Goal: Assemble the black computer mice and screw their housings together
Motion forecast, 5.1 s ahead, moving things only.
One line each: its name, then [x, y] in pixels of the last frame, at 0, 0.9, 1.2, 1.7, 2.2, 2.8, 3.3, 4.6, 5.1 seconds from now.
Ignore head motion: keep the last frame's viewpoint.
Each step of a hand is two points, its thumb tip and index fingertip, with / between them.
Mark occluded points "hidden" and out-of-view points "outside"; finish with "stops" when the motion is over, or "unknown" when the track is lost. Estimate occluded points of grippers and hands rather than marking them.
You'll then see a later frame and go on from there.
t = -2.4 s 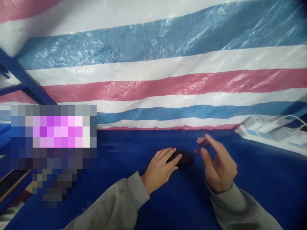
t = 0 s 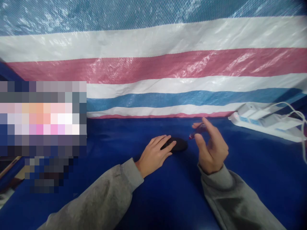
small red-handled screwdriver: [194, 134] [195, 133] [195, 132] [194, 133] [195, 136] [190, 125] [184, 118] [188, 119] [187, 115]
black mouse base: [175, 144] [175, 144] [174, 144] [174, 144] [174, 144] [171, 137] [169, 131] stops
left hand: [171, 153]/[177, 143] [171, 153]/[176, 143] [170, 152]/[175, 143] [171, 153]/[175, 143] [171, 152]/[175, 143] [169, 144]/[173, 135] [167, 138]/[171, 129] stops
right hand: [196, 135]/[203, 119] [194, 134]/[203, 118] [194, 133]/[207, 118] [193, 134]/[203, 119] [198, 134]/[205, 119] [190, 123]/[195, 112] [185, 116]/[191, 108] [183, 121]/[197, 110] [182, 118]/[193, 103]

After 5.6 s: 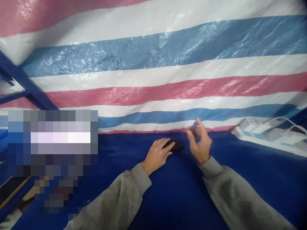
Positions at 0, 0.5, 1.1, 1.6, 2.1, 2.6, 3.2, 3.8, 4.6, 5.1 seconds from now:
small red-handled screwdriver: [192, 130] [188, 131] [187, 134] [189, 134] [189, 134] [189, 133] [184, 148] [169, 165] stops
black mouse base: [174, 146] [174, 146] [174, 146] [174, 146] [174, 146] [174, 146] [171, 147] [170, 147] [171, 152] [170, 154]
left hand: [171, 152]/[175, 144] [172, 153]/[175, 144] [172, 152]/[176, 144] [172, 152]/[176, 144] [172, 152]/[176, 144] [172, 152]/[176, 144] [167, 151]/[172, 138] [167, 144]/[168, 138] [167, 144]/[169, 141] [169, 158]/[170, 141]
right hand: [188, 132]/[197, 118] [187, 128]/[185, 121] [186, 130]/[180, 125] [186, 129]/[182, 125] [187, 130]/[183, 121] [189, 130]/[184, 120] [184, 141]/[181, 135] [175, 165]/[169, 162] [173, 151]/[172, 141] [173, 152]/[172, 143]

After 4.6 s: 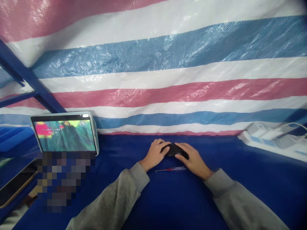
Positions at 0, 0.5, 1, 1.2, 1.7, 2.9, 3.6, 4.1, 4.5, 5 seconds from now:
black mouse top shell: [175, 149] [174, 150] [174, 151] [175, 149] [174, 145] [174, 142] stops
black mouse base: [174, 155] [173, 157] [174, 158] [174, 158] [173, 157] [176, 161] stops
left hand: [169, 147]/[172, 144] [172, 161]/[173, 144] [171, 162]/[172, 144] [173, 162]/[172, 141] [165, 143]/[166, 138] [170, 158]/[174, 151] [173, 155]/[176, 149] [172, 156]/[176, 147] [170, 155]/[176, 150] [173, 157]/[175, 146]
right hand: [176, 154]/[175, 144] [176, 155]/[175, 145] [176, 157]/[175, 145] [177, 155]/[176, 143] [182, 146]/[182, 136] [187, 147]/[185, 140] [181, 156]/[180, 146] [182, 157]/[182, 147] [182, 158]/[181, 146] [184, 156]/[182, 153]

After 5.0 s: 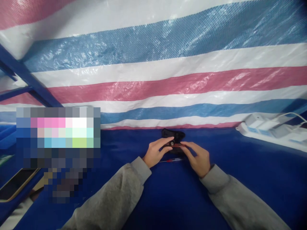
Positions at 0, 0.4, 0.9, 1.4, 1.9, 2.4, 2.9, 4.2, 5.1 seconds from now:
left hand: [173, 149]/[174, 139] [172, 148]/[174, 138] [174, 150]/[175, 140] [173, 149]/[174, 139] [175, 151]/[176, 143] [170, 145]/[170, 141] [171, 147]/[171, 143] stops
right hand: [183, 148]/[181, 145] [184, 146]/[183, 152] [183, 147]/[183, 154] [181, 149]/[179, 142] [182, 146]/[180, 149] [185, 144]/[181, 142] [186, 144]/[181, 143] [187, 142]/[183, 141] [184, 141]/[182, 141]

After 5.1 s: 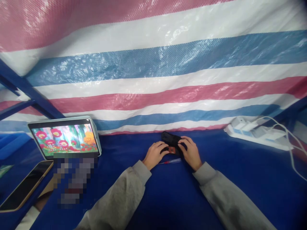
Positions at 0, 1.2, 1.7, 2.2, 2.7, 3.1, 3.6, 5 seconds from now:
black mouse top shell: [172, 139] [171, 147] stops
left hand: [169, 150]/[169, 147] [170, 152]/[169, 139] [172, 155]/[168, 137] [170, 158]/[168, 137] [169, 157]/[168, 138] stops
right hand: [180, 144]/[178, 143] [176, 155]/[174, 142] [177, 154]/[174, 142] [175, 155]/[171, 144] stops

